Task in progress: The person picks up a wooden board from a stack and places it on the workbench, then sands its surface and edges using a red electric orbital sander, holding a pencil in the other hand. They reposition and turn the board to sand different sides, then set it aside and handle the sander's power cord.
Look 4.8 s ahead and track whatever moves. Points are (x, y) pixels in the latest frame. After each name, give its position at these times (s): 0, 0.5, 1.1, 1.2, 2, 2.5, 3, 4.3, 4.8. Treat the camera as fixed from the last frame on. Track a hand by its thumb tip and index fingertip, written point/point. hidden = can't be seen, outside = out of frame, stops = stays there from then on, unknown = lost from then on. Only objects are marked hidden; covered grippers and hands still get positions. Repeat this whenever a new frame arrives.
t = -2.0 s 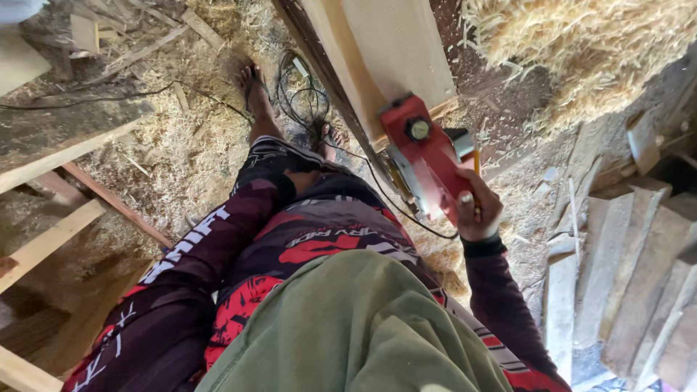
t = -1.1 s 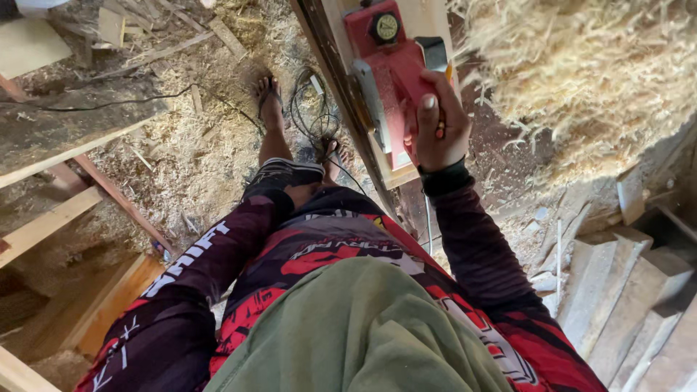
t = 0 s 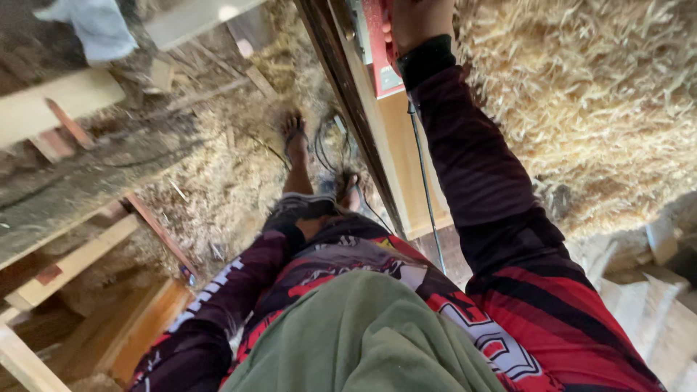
red electric planer: (376, 38) (428, 162) (479, 284) (474, 275) (445, 161) (403, 58) (404, 40) (475, 133) (422, 44)
wide light wooden board: (408, 152) (408, 152) (408, 152) (408, 152) (398, 135) (407, 143) (403, 133) (379, 102) (390, 135)
yellow pencil: hidden hidden (514, 297) (509, 287) (479, 161) (444, 37) hidden (502, 155) (452, 39)
left hand: (341, 225)/(350, 218) (313, 187)/(307, 187) (311, 138)/(313, 137) (347, 107)/(332, 88) (342, 78)/(340, 83) (353, 86)/(352, 76) (327, 56)/(332, 61) (315, 21)/(300, 39) (325, 29)/(319, 39)

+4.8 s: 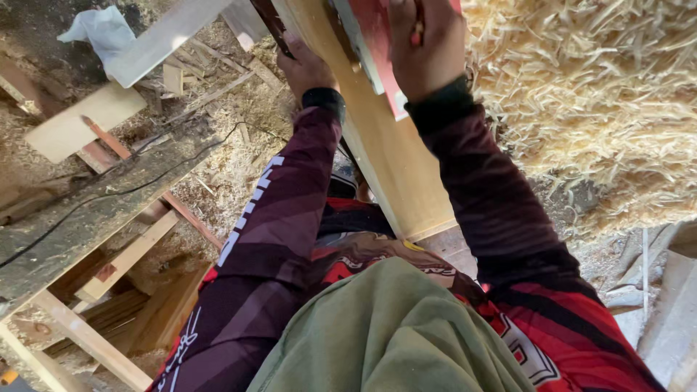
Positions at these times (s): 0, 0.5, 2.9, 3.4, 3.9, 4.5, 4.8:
red electric planer: (376, 44) (368, 26) outside (587, 246) (594, 232) stops
wide light wooden board: (376, 131) (370, 115) (360, 103) (371, 83) (383, 106) (389, 91) (383, 84)
yellow pencil: (418, 27) hidden hidden hidden (512, 130) (407, 183) hidden
left hand: (283, 27)/(288, 32) (284, 22)/(281, 39) (281, 22)/(277, 40) (278, 18)/(276, 36) (287, 27)/(286, 39) (300, 38)/(295, 50) (295, 30)/(288, 45)
right hand: outside/(404, 15) outside outside (643, 294)/(630, 267) (574, 152)/(532, 121) (427, 188)/(419, 179) (680, 285)/(657, 259)

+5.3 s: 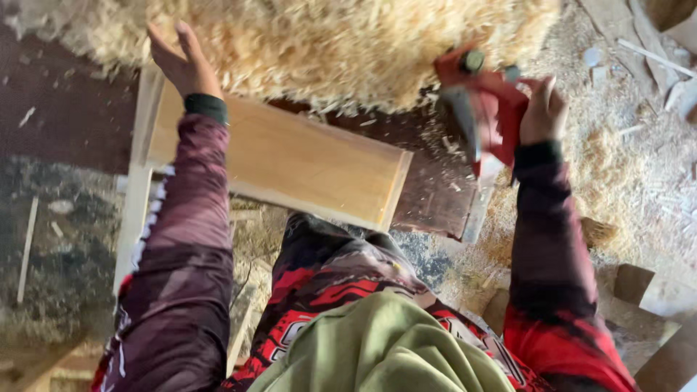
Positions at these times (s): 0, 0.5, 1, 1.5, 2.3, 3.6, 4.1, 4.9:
red electric planer: (482, 109) (614, 360) (618, 351) (657, 271) (493, 76) (493, 76) (492, 75) (473, 165)
wide light wooden board: (281, 155) (281, 155) (281, 155) (281, 155) (288, 160) (306, 159) (289, 193) (333, 169)
yellow pencil: hidden hidden hidden hidden (412, 84) hidden hidden (532, 137)
left hand: (176, 18)/(134, 11) (373, 38)/(331, 19) (461, 55)/(416, 32) (560, 176)/(564, 145) (308, 192)/(274, 183) (206, 121)/(172, 131) (266, 192)/(230, 200) (235, 166)/(212, 187)
right hand: (552, 82)/(521, 88) outside/(655, 353) (663, 320)/(640, 306) outside (406, 107)/(402, 92) (560, 80)/(562, 56) (522, 55)/(525, 38) (502, 175)/(491, 160)

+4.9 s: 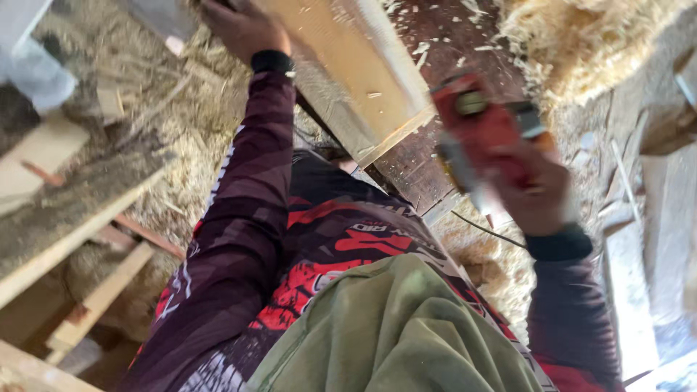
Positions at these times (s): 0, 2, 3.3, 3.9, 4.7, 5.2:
red electric planer: (485, 142) (331, 101) hidden (413, 172) (303, 46) outside
wide light wooden board: (338, 65) (309, 33) stops
yellow pencil: (544, 152) (391, 125) hidden (462, 190) (366, 73) outside
left hand: outside (122, 6)/(106, 2) (119, 5)/outside (86, 8)/outside (112, 18)/outside (128, 20)/outside
right hand: (491, 173)/(494, 153) (356, 161)/(358, 147) unknown

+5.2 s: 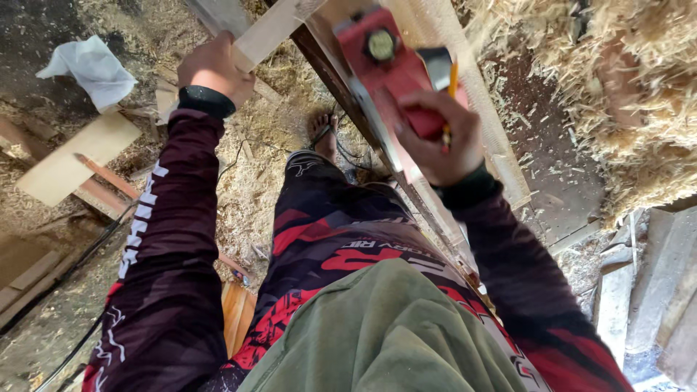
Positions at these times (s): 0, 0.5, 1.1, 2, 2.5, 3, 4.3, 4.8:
red electric planer: (397, 82) (458, 184) (501, 256) (453, 137) (405, 35) (376, 8) (500, 171) (446, 44)
yellow pencil: (451, 98) (503, 208) (541, 289) (506, 162) (464, 45) hidden (544, 196) (497, 59)
left hand: (248, 77)/(228, 47) (233, 64)/(216, 35) (200, 65)/(190, 49) (238, 76)/(218, 45) (245, 82)/(228, 50) (249, 62)/(220, 43) (251, 35)/outside (306, 31)/(232, 4)

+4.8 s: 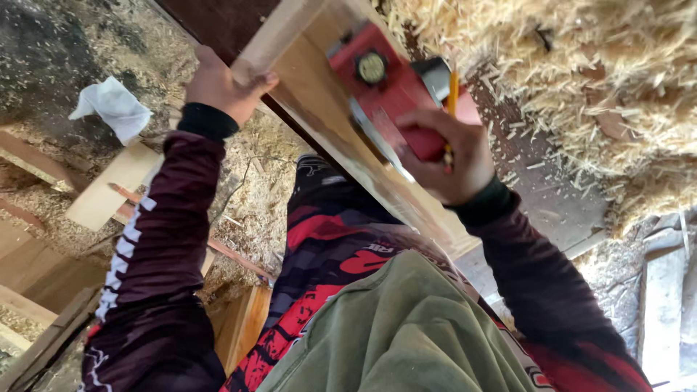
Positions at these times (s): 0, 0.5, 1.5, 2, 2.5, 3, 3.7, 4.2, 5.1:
red electric planer: (397, 100) (346, 38) (547, 222) (510, 120) outside (543, 183) (670, 288) (638, 307) (638, 307)
wide light wooden board: (359, 125) (359, 125) (359, 125) (359, 125) (359, 125) (359, 125) (393, 130) (393, 170) (405, 230)
yellow pencil: (451, 111) (492, 164) (550, 241) (511, 154) outside (568, 140) outside (531, 213) (538, 349)
left hand: (276, 80)/(206, 62) (264, 67)/(208, 58) (232, 82)/(189, 56) (254, 85)/(207, 84) (263, 82)/(207, 69) (245, 65)/(218, 45) (253, 65)/(250, 46) (276, 95)/(249, 87) (215, 82)/(261, 90)
right hand: (401, 148)/(406, 122) (302, 17)/outside (507, 263)/(517, 248) (462, 183)/(470, 163) (350, 34)/outside (467, 198)/(479, 169) (638, 236)/(665, 233) (493, 212)/(505, 204) (501, 330)/(513, 325)

